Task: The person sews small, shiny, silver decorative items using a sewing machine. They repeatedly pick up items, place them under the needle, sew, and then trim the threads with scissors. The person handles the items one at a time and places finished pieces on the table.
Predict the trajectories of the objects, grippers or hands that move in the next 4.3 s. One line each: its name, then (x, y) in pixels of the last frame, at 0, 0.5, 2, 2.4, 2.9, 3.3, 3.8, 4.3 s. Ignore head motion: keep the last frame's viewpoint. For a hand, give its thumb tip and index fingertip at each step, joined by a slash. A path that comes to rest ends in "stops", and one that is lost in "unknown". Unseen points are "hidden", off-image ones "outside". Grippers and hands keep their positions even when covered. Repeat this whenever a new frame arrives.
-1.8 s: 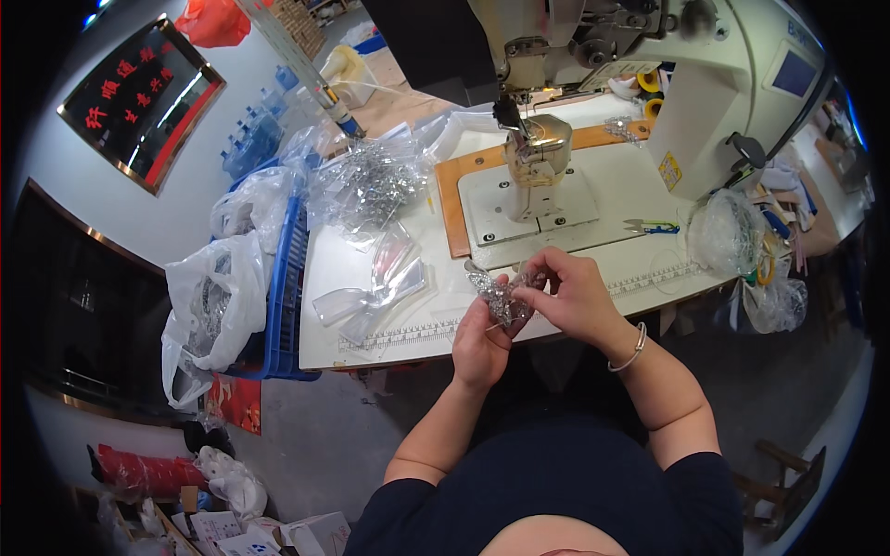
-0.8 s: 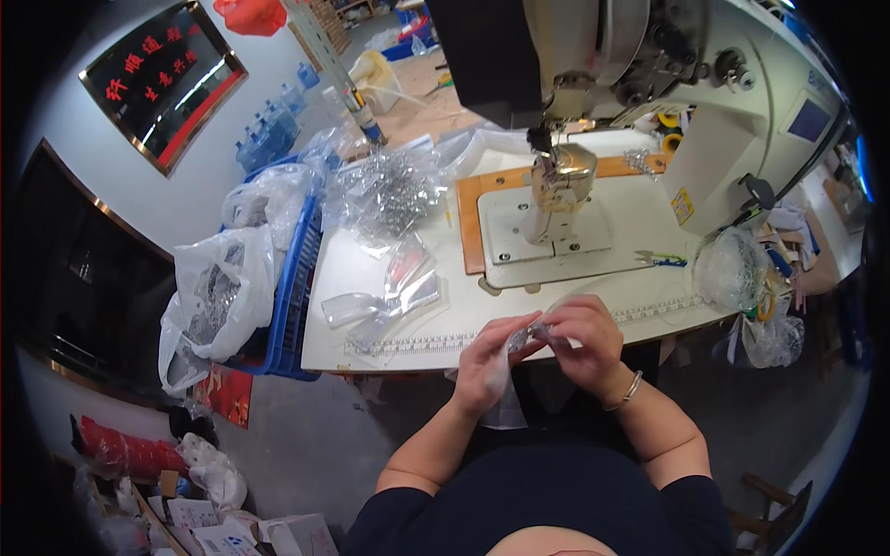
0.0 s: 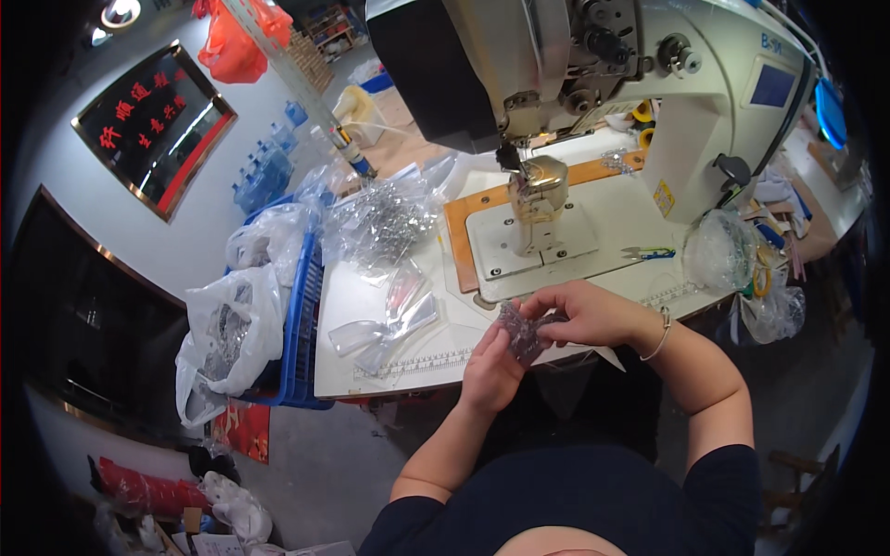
left hand: (496, 331)/(509, 300) (493, 328)/(500, 299) (511, 333)/(537, 316) (510, 333)/(537, 317) (509, 334)/(536, 319) (509, 337)/(535, 320) (482, 378)/(526, 322) (525, 349)/(523, 328)
right hand: (545, 333)/(526, 313) (548, 321)/(544, 310) (551, 334)/(552, 329) (550, 339)/(552, 333) (550, 337)/(551, 335) (547, 338)/(551, 332) (543, 335)/(549, 333) (536, 347)/(542, 346)

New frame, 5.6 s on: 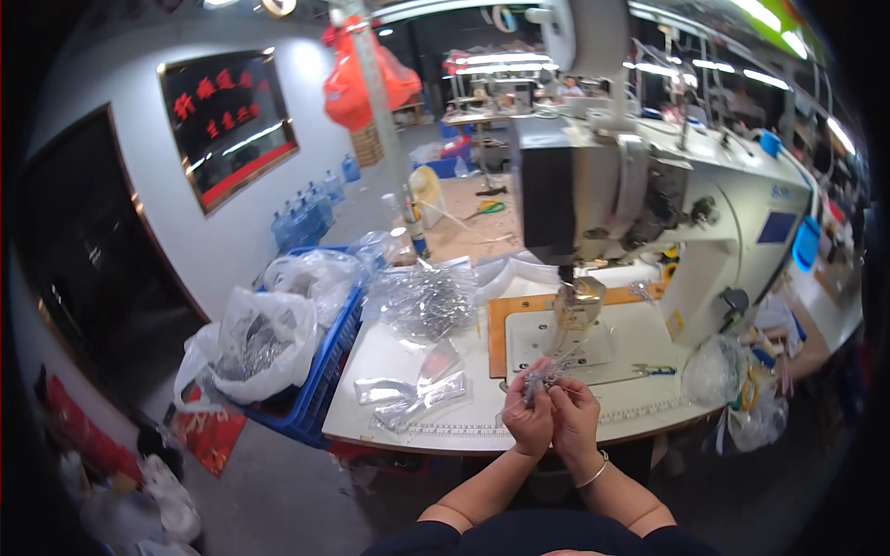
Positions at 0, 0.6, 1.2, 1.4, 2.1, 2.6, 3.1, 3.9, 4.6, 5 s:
silver rhinestone ornament on clear plastic strap: (540, 379) (545, 393) (562, 387) (566, 380) (588, 352) (601, 362) (577, 353) (583, 345) (588, 352) (581, 343)
left hand: (537, 385)/(534, 367) (538, 403)/(523, 377) (520, 359)/(564, 368) (525, 401)/(553, 352) (546, 344)/(542, 310) (533, 278)/(531, 276) (545, 295)/(547, 283) (558, 294)/(554, 287) (559, 285)/(554, 280) (539, 324)/(538, 323)
right hand: (552, 391)/(557, 379) (548, 391)/(554, 382) (578, 385)/(582, 385) (581, 375)/(586, 376) (605, 345)/(611, 346) (615, 353)/(622, 350) (594, 343)/(600, 342) (602, 335)/(606, 333) (609, 341)/(612, 340) (605, 328)/(607, 327)

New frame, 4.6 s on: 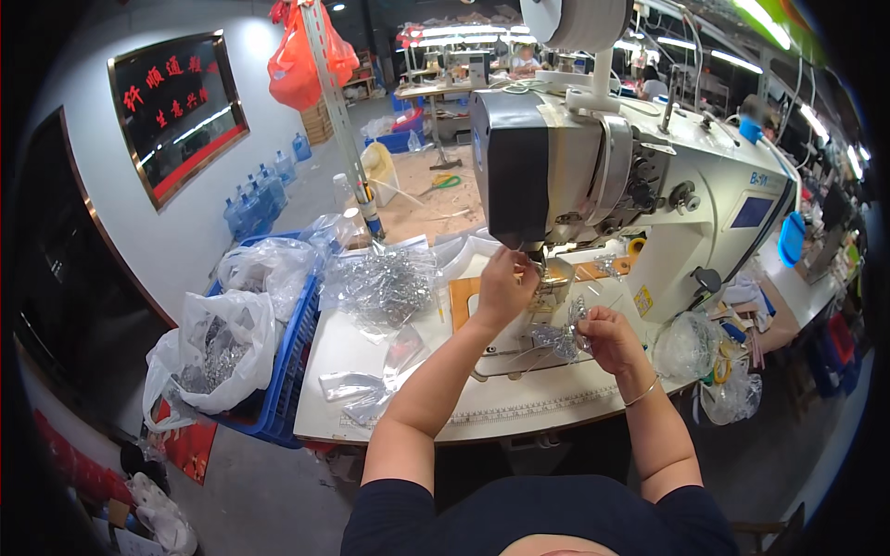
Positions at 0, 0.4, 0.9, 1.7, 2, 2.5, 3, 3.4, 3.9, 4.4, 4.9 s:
silver rhinestone ornament on clear plastic strap: (563, 335) (556, 326) (547, 326) (525, 287) (531, 286) (531, 285) (527, 286) (530, 284) (530, 285) (515, 358) (510, 393)
green and blue thread snips: (635, 344) (635, 344) (635, 344) (635, 344) (635, 344) (635, 344) (635, 344) (635, 344) (635, 344) (635, 344) (581, 368)
left hand: (529, 265)/(524, 260) (509, 304)/(507, 303) (529, 342)/(544, 293) (530, 295)/(526, 280) (527, 285)/(524, 276) (527, 279)/(530, 263) (517, 277)/(521, 270) (522, 273)/(526, 261) (521, 275)/(525, 268) (510, 369)/(510, 344) (504, 403)/(504, 377)
right hand: (584, 323)/(587, 322) (580, 311)/(582, 310) (564, 315)/(569, 313) (548, 286)/(556, 288) (548, 281)/(556, 283) (546, 276)/(547, 283) (546, 274)/(548, 281) (549, 272)/(547, 279) (548, 275)/(550, 282) (608, 353)/(612, 331) (580, 374)/(576, 357)

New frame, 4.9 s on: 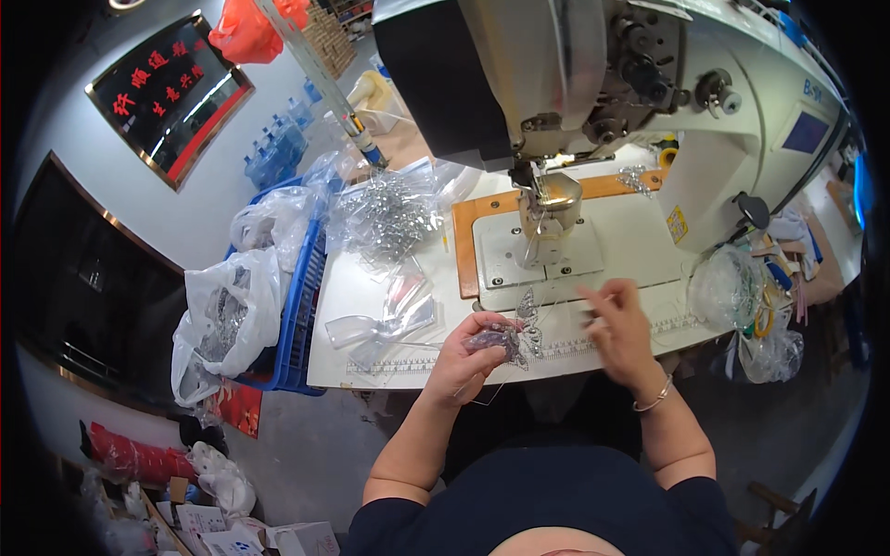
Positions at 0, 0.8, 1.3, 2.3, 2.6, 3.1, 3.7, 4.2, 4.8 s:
silver rhinestone ornament on clear plastic strap: (510, 338) (495, 341) (499, 332) (505, 342) (503, 339) (503, 343) (505, 344) (508, 345) (495, 326)
green and blue thread snips: (595, 311) (643, 351) (527, 333) (522, 343) (528, 341) (524, 339) (523, 342) (526, 343) (625, 309)
left hand: (502, 351)/(504, 319) (490, 361)/(504, 343) (486, 367)/(504, 351) (497, 370)/(513, 368) (490, 373)/(509, 365) (491, 373)/(508, 366) (493, 375)/(512, 368) (495, 373)/(513, 366) (485, 341)/(480, 320)
right hand: (595, 317)/(590, 297) (622, 386)/(639, 349) (536, 347)/(543, 332) (533, 350)/(537, 338) (538, 353)/(545, 339) (536, 349)/(541, 337) (537, 351)/(540, 339) (542, 350)/(543, 339) (573, 328)/(573, 319)

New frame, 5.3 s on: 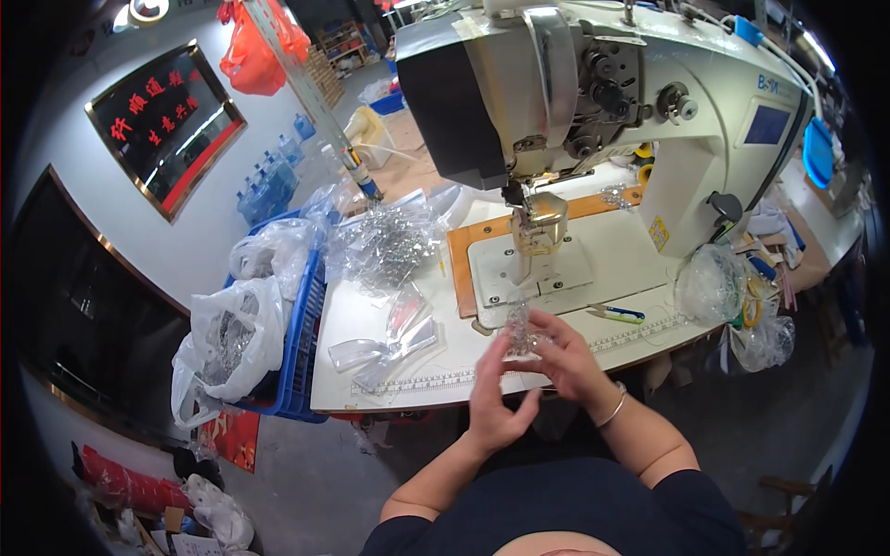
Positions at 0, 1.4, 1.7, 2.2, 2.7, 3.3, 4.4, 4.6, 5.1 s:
silver rhinestone ornament on clear plastic strap: (520, 338) (497, 321) (500, 322) (500, 327) (499, 333) (503, 338) stops
left hand: (525, 383)/(489, 338) (481, 325)/(476, 300) (485, 328)/(477, 303) (485, 334)/(477, 308) (503, 343)/(488, 318) (503, 349)/(489, 322) (493, 348)/(494, 324) (482, 346)/(496, 324) (509, 343)/(498, 321)
right hand: (534, 349)/(522, 315) (523, 317)/(531, 313) (519, 323)/(529, 317) (516, 329)/(522, 327) (517, 341)/(528, 330) (524, 353)/(535, 326) (531, 333)/(531, 326) stops

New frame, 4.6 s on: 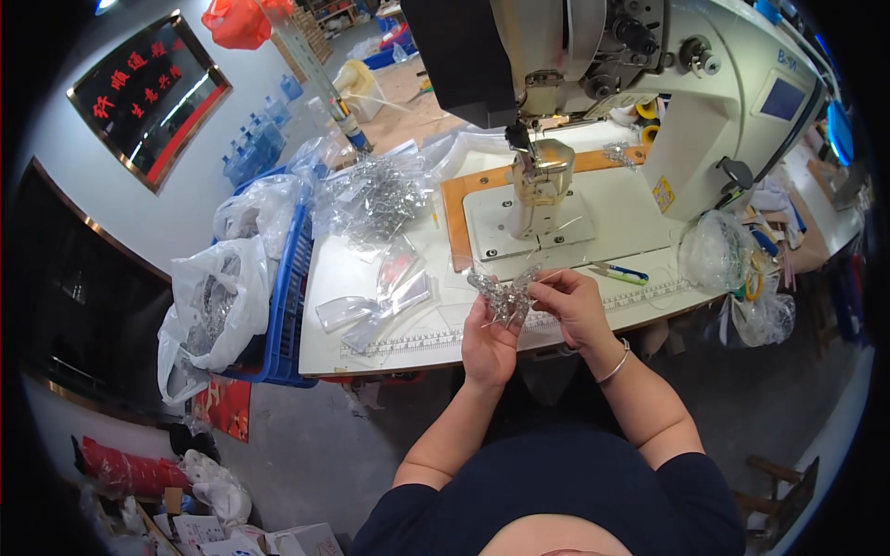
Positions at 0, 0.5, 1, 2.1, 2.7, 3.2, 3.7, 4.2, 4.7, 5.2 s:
silver rhinestone ornament on clear plastic strap: (505, 296) (505, 292) (498, 285) (525, 343) (517, 339) (523, 343) (532, 350) (527, 293) (521, 279) (541, 206)
left hand: (479, 302)/(494, 278) (508, 299)/(496, 275) (489, 294)/(481, 271) (508, 375)/(535, 372) (506, 367)/(535, 367) (508, 362)/(535, 366) (516, 370)/(543, 379) (515, 314)/(532, 254) (531, 293)/(530, 275) (540, 214)/(539, 201)
right hand: (534, 286)/(533, 279) (533, 289)/(533, 280) (559, 297)/(572, 272) (548, 344)/(535, 320) (544, 346)/(538, 330) (544, 353)/(537, 335) (548, 366)/(547, 355) (545, 292)/(541, 293) (538, 286)/(546, 288) (557, 206)/(559, 210)

